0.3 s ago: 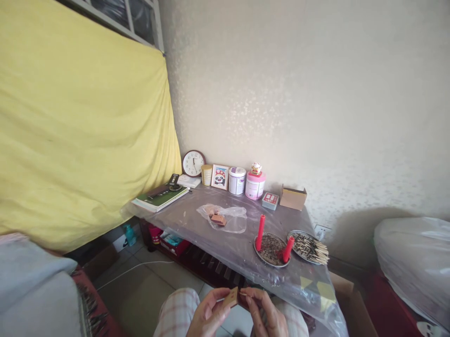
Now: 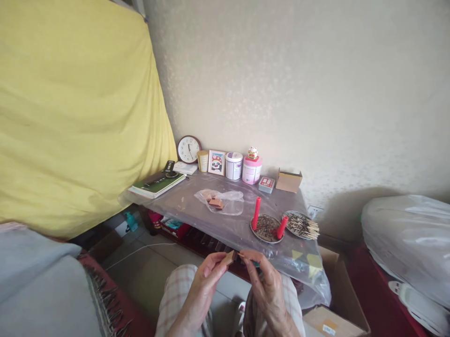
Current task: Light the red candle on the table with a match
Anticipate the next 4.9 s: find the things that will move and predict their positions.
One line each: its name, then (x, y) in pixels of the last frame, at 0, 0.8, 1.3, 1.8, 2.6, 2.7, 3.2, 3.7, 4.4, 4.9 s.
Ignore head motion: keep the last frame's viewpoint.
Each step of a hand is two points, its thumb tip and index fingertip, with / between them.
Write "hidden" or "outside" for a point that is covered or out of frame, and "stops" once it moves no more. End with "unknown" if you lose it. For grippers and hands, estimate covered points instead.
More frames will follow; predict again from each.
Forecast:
small brown matchbox: (231, 256) (232, 257) (229, 253) (229, 252) (225, 254) (225, 254) (220, 259) (218, 262) (217, 263) (216, 265)
wooden matchstick: (240, 255) (256, 247) (247, 245) (248, 252) (252, 237) (253, 237) (260, 231) (262, 226) (264, 214) (264, 204)
left hand: (226, 261)/(228, 256) (227, 256)/(231, 252) (227, 253)/(229, 251) (226, 253)/(228, 250) (220, 255)/(222, 254) (219, 256)/(221, 255) (214, 260)/(217, 259) (211, 264)/(214, 262) (210, 266)/(213, 263) (208, 267)/(211, 265)
right hand: (249, 262)/(243, 259) (256, 246)/(251, 246) (253, 251)/(251, 249) (253, 259)/(248, 257) (261, 242)/(258, 244) (261, 241)/(259, 244) (266, 235)/(262, 238) (269, 229)/(266, 231) (270, 218)/(270, 221) (270, 207)/(269, 210)

